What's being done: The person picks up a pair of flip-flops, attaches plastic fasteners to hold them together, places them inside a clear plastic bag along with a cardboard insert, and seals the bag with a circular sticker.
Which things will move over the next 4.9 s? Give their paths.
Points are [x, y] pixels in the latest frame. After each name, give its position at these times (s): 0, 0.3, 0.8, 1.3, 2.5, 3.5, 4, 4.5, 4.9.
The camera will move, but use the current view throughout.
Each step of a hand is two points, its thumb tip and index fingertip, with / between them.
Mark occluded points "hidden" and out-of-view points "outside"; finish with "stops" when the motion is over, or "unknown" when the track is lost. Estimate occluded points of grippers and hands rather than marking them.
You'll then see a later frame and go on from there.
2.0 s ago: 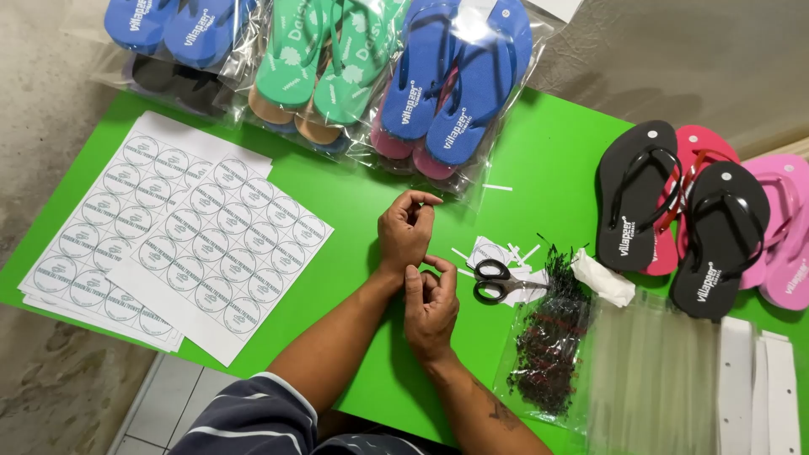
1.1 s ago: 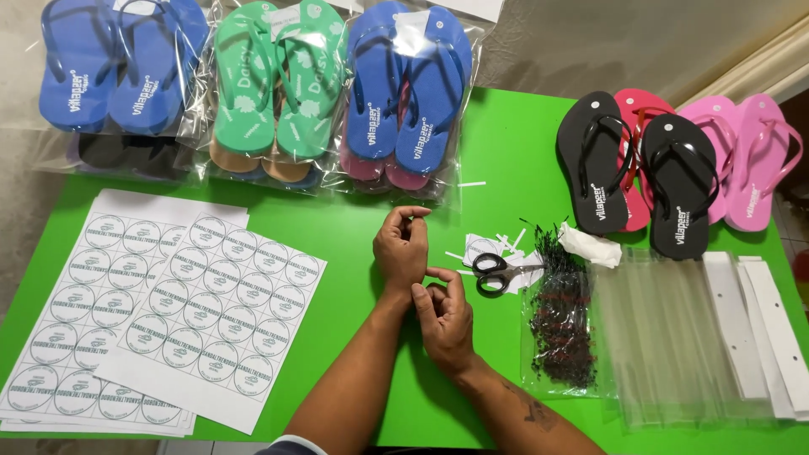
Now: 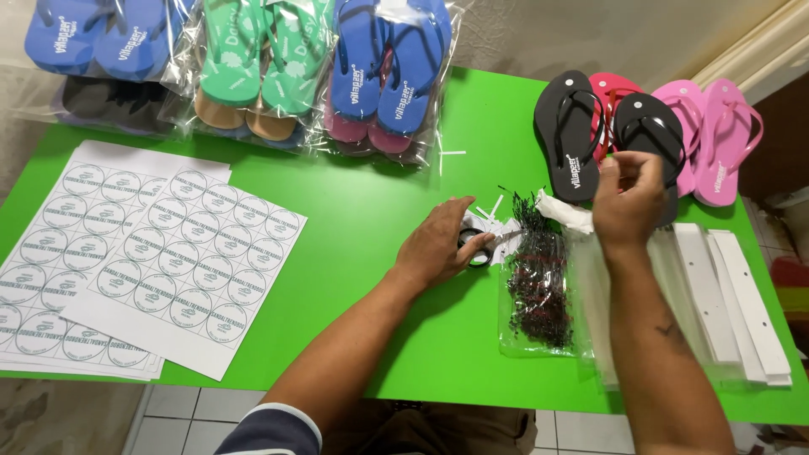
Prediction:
black flip-flop: [569, 136] [569, 136] [569, 136] [561, 136] [396, 267] [367, 271] stops
black flip-flop: [650, 145] [646, 141] [617, 126] [617, 126] [433, 257] [420, 261] stops
left hand: [490, 238]/[473, 201] [487, 232]/[470, 201] [481, 226]/[468, 199] [481, 225]/[468, 200] [337, 150]/[356, 163] [365, 189]/[353, 176] [368, 195]/[360, 177] [365, 174]/[359, 168] [367, 175]/[360, 172]
right hand: [611, 159]/[618, 159] [630, 153]/[638, 147] [600, 127]/[613, 124] [584, 116]/[612, 127] [432, 239]/[430, 246] [426, 243]/[424, 231] [409, 250]/[403, 225] [433, 234]/[418, 225] [469, 244]/[460, 230]

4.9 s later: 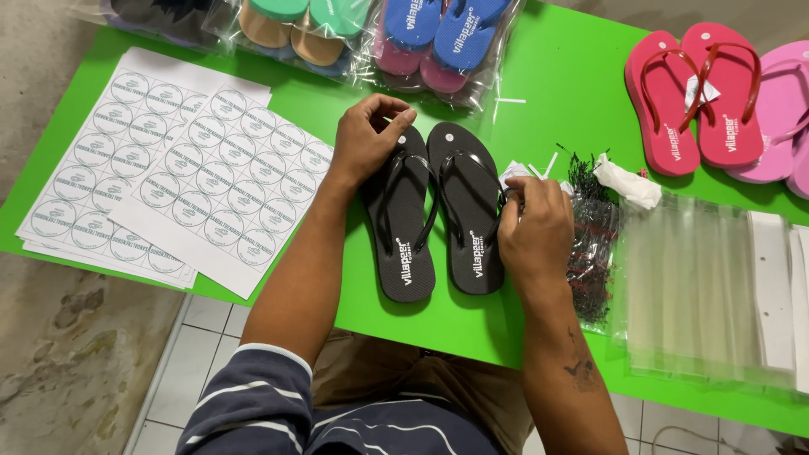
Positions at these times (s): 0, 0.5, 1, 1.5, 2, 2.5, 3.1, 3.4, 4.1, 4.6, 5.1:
left hand: [415, 112]/[408, 108] [412, 228]/[395, 196] [409, 214]/[405, 197] [416, 213]/[404, 180] [429, 295]/[406, 251] [423, 291]/[403, 253] [430, 296]/[400, 256] [478, 342]/[479, 318] [647, 318]/[631, 249] [623, 299]/[612, 237] [622, 296]/[609, 239]
right hand: [516, 202]/[509, 185] [493, 239]/[497, 214] [470, 223]/[452, 201] [455, 212]/[437, 176] [455, 285]/[464, 253] [444, 298]/[455, 260] [443, 306]/[455, 264] [479, 294]/[489, 266] [673, 201]/[667, 193] [624, 160]/[613, 156] [586, 166]/[584, 162]

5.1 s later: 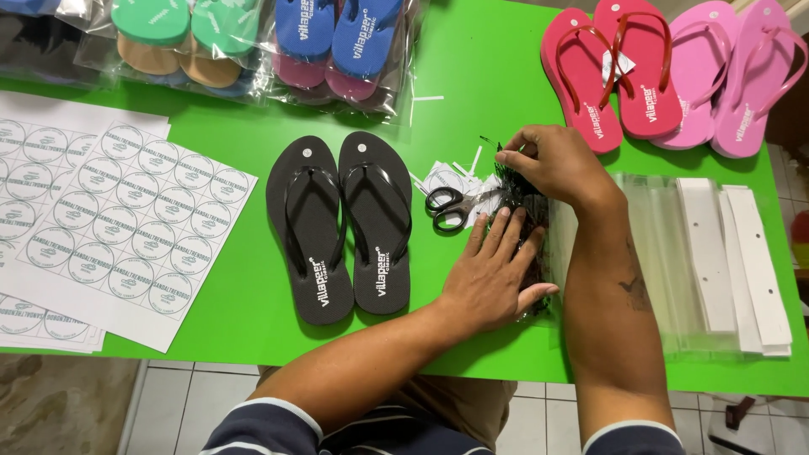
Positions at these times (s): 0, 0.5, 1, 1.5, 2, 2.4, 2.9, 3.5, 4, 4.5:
thin black plastic fastener: hidden hidden hidden hidden [504, 171] [514, 148] [494, 153] [513, 133] [527, 140] [452, 152]
left hand: [556, 289]/[539, 231] [564, 316]/[557, 242] [561, 316]/[555, 244] [561, 313]/[554, 244] [564, 310]/[556, 237] [560, 309]/[551, 241] [557, 290]/[539, 222] [556, 294]/[541, 227] [514, 218]/[497, 191] [453, 162]/[457, 157]
right hand: [507, 159]/[506, 155] [515, 151]/[514, 148] [523, 165]/[513, 150] [504, 196]/[491, 188] [507, 173]/[504, 168] [518, 136]/[515, 131] [495, 149]/[495, 154] [514, 121]/[518, 125] [534, 131]/[535, 131] [503, 135]/[474, 145]

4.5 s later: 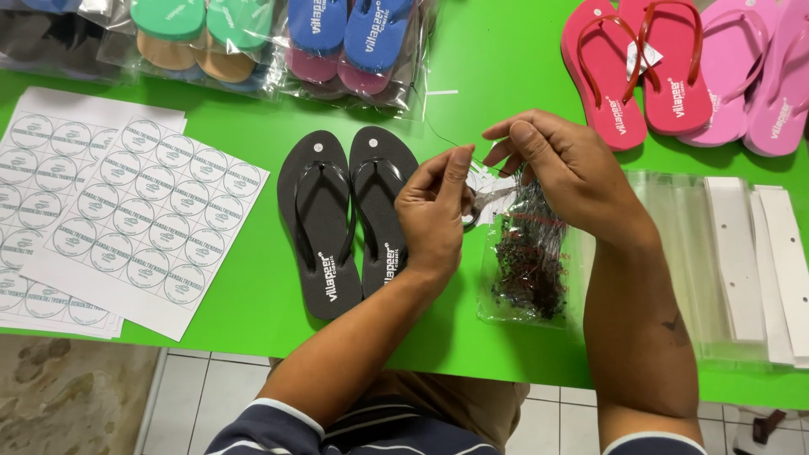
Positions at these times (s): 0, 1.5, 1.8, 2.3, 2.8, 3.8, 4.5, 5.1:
thin black plastic fastener: [463, 147] [457, 159] [385, 184] [357, 197] stops
left hand: [464, 156]/[468, 151] [460, 174]/[459, 159] [360, 177]/[361, 169] [343, 208]/[335, 190] [351, 204]/[347, 201] [344, 206]/[341, 200] [349, 200]/[346, 189] [349, 199]/[347, 191]
right hand: [514, 128]/[485, 139] [464, 200]/[457, 175] [401, 189]/[404, 184] [377, 195]/[385, 197] [365, 204]/[374, 200] [357, 203]/[373, 206] [361, 206]/[366, 198] [358, 202]/[360, 197]

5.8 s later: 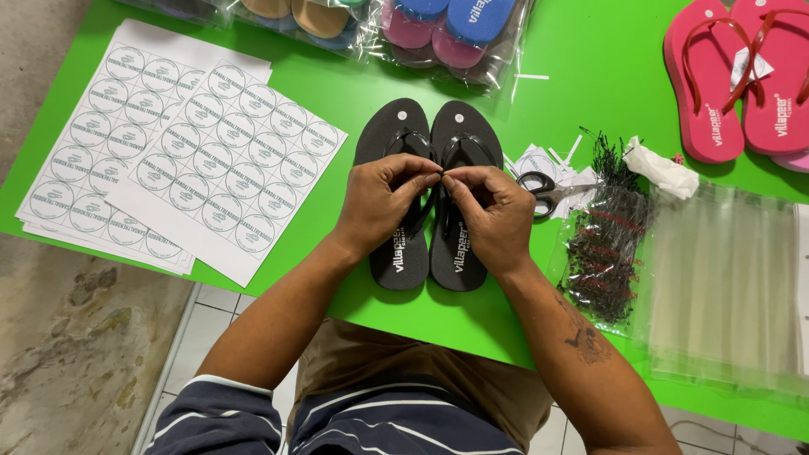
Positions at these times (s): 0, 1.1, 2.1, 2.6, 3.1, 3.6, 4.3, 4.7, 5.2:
left hand: [439, 172]/[439, 164] [437, 170]/[439, 172] [435, 171]/[435, 174] [437, 173]/[436, 177] [439, 175]/[436, 177] [436, 171]/[434, 176] [436, 170]/[435, 164] [437, 167]/[432, 150] [457, 195]/[444, 146]
right hand: [448, 175]/[449, 170] [450, 177]/[450, 178] [446, 176]/[447, 179] [447, 177]/[446, 182] [445, 177]/[445, 181] [448, 177]/[445, 179] [450, 176]/[450, 177] [486, 164]/[485, 160] [484, 235]/[481, 230]

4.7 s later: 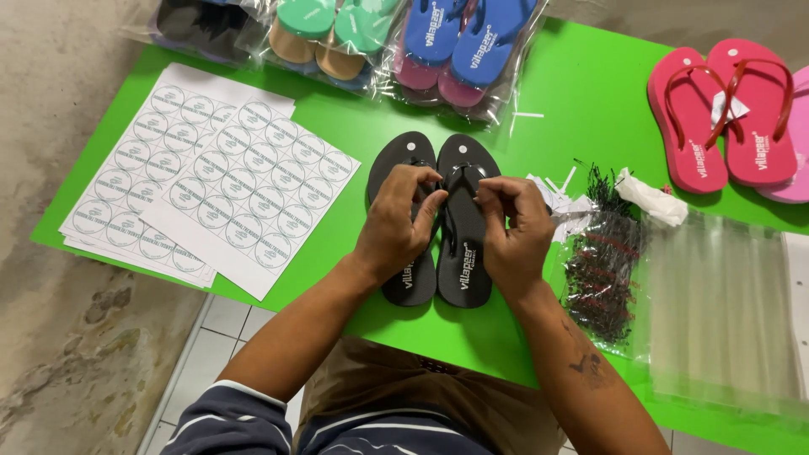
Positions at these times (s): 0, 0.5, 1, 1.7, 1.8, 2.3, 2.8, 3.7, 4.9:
clear plastic bag with white header: [731, 316] [731, 316] [731, 316] [731, 316] [731, 316] [729, 311] [684, 324] [641, 322] [338, 203]
left hand: [442, 190]/[439, 176] [461, 217]/[449, 173] [416, 183]/[425, 167] [431, 194]/[433, 183] [434, 197]/[435, 186] [438, 198]/[440, 188] [566, 316]/[553, 285] [503, 315]/[527, 289] [381, 281]/[371, 268]
right hand: [487, 188]/[486, 185] [486, 252]/[483, 246] [463, 326]/[464, 319] [690, 326]/[713, 330] [660, 329]/[725, 319] [707, 331]/[708, 332] [617, 344]/[606, 340] [734, 373]/[732, 389] [510, 250]/[529, 249]

